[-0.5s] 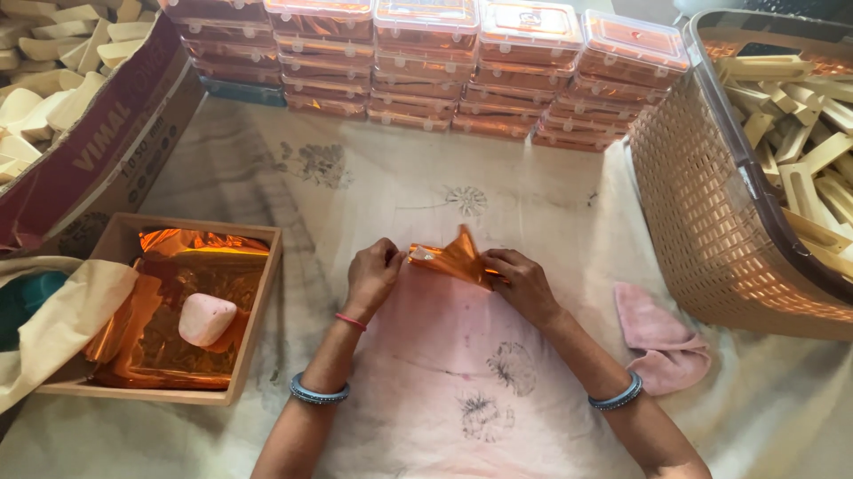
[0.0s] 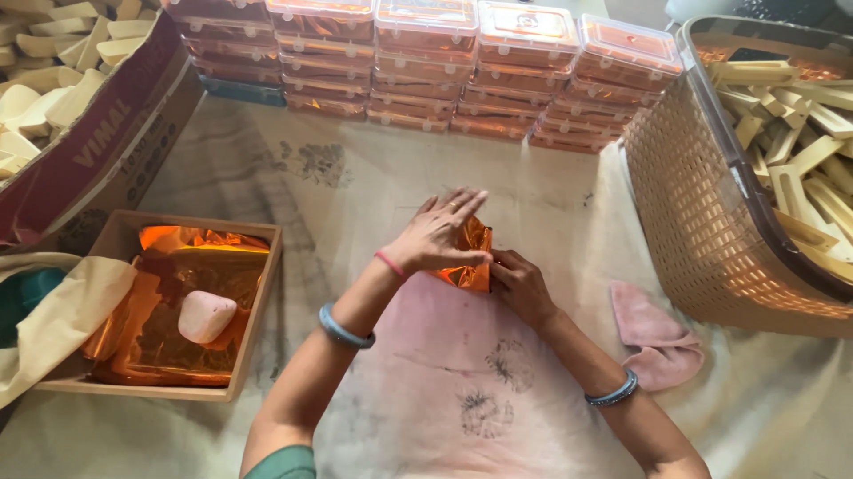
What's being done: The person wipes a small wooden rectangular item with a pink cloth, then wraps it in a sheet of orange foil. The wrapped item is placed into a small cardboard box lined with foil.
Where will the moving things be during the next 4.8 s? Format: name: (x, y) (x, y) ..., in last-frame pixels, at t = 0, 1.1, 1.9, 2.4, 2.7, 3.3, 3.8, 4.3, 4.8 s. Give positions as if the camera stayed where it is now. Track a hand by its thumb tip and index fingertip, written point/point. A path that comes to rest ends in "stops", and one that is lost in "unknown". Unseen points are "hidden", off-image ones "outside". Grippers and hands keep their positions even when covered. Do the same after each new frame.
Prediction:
orange foil sheet rolled around a small bar: (468, 261) (447, 278) (452, 280) (454, 280) (452, 280) (454, 280) (452, 281) (450, 286) (450, 292)
left hand: (489, 247)/(478, 188) (456, 315)/(460, 314) (469, 334)/(469, 293) (450, 334)/(467, 293) (459, 330)/(468, 290) (446, 322)/(466, 285) (454, 327)/(454, 290) (464, 364)/(474, 340) (482, 394)/(489, 345)

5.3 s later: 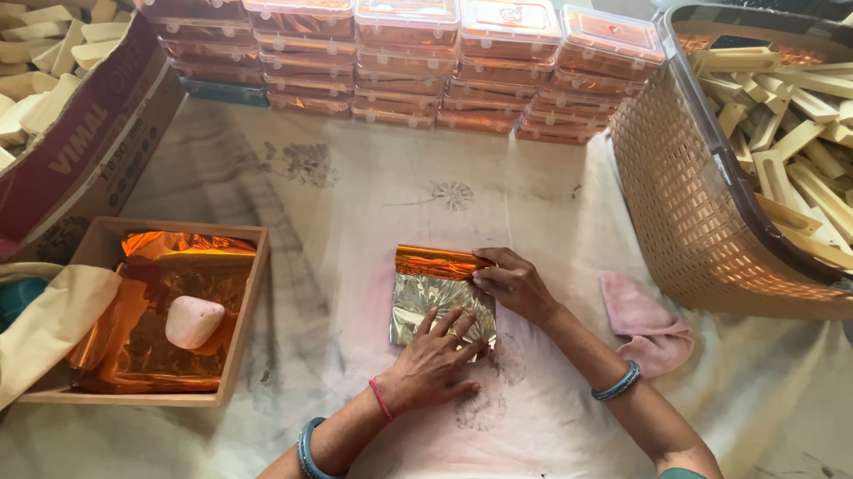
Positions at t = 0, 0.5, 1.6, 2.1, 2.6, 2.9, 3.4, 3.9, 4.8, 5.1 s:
orange foil sheet rolled around a small bar: (444, 285) (442, 287) (450, 267) (452, 267) (450, 272) (449, 272) (465, 266) (462, 253) (458, 263) (458, 259)
left hand: (478, 387)/(484, 339) (480, 390)/(490, 345) (490, 362)/(494, 315) (491, 361)/(497, 313) (491, 359)/(496, 312) (490, 358)/(495, 310) (458, 270)/(462, 252) (444, 256)/(437, 230) (431, 270)/(424, 246) (429, 258)/(425, 237)
right hand: (479, 280)/(479, 274) (476, 279)/(474, 267) (487, 257)/(484, 245) (488, 259)/(480, 235) (489, 268)/(480, 254) (486, 273)/(477, 249) (489, 267)/(484, 248) (493, 262)/(488, 242) (493, 271)/(491, 246) (492, 269)/(492, 246)

